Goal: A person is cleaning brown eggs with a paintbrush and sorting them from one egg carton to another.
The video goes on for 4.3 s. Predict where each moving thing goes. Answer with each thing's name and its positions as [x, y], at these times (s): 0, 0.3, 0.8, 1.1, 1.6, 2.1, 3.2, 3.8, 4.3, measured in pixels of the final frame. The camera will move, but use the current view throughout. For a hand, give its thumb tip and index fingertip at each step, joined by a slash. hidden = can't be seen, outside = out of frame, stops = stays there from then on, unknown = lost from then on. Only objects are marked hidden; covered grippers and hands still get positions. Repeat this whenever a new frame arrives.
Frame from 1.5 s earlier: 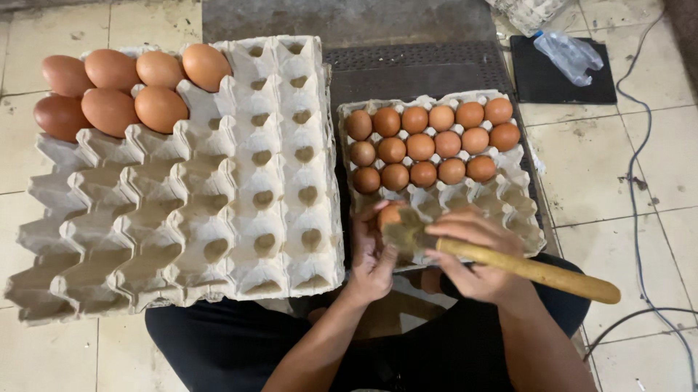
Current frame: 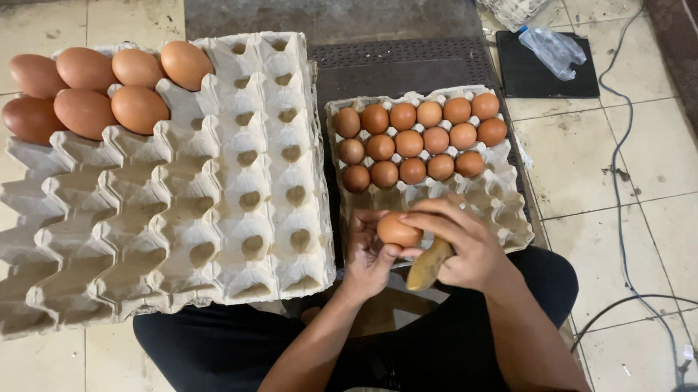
wooden-handled paintbrush: [432, 261] [528, 160] [519, 145] [539, 145] [515, 151] [525, 150] [498, 210] [490, 231] [476, 244]
brown egg: [399, 229] [494, 159] stops
dark brown egg: [32, 119] [32, 119] [32, 119] [32, 119] [32, 119] [18, 124] [389, 211] [384, 224] [382, 210]
left hand: [391, 249]/[384, 213] [384, 239]/[385, 205] [390, 244]/[394, 217] [420, 364]/[435, 339] outside [14, 156]/outside [398, 222]/[396, 185] [377, 230]/[382, 197] [385, 226]/[387, 190]
right hand: [401, 249]/[401, 220] [489, 178]/[514, 154] [496, 167]/[518, 159] [506, 165]/[524, 146] [496, 173]/[518, 180] [501, 167]/[520, 173] [436, 219]/[444, 192] [424, 227]/[424, 218] [409, 250]/[409, 232]

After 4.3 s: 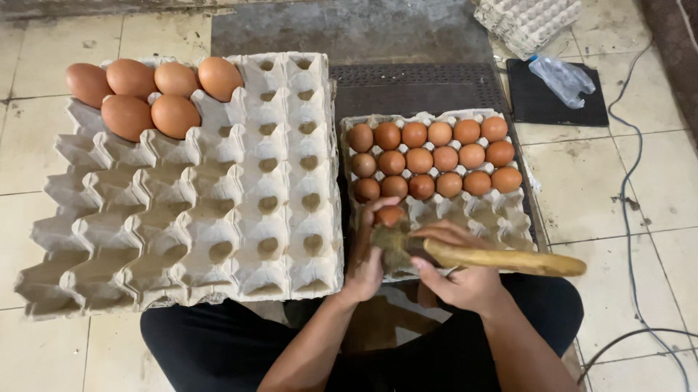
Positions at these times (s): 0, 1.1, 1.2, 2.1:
wooden-handled paintbrush: [480, 255] [499, 232] [491, 229] [502, 235]
left hand: [393, 233]/[397, 199] [392, 226]/[379, 190] [386, 225]/[376, 189] [404, 234]/[394, 196]
right hand: [415, 258]/[416, 240] [437, 236]/[449, 208] [438, 238]/[450, 212] [432, 226]/[441, 211]

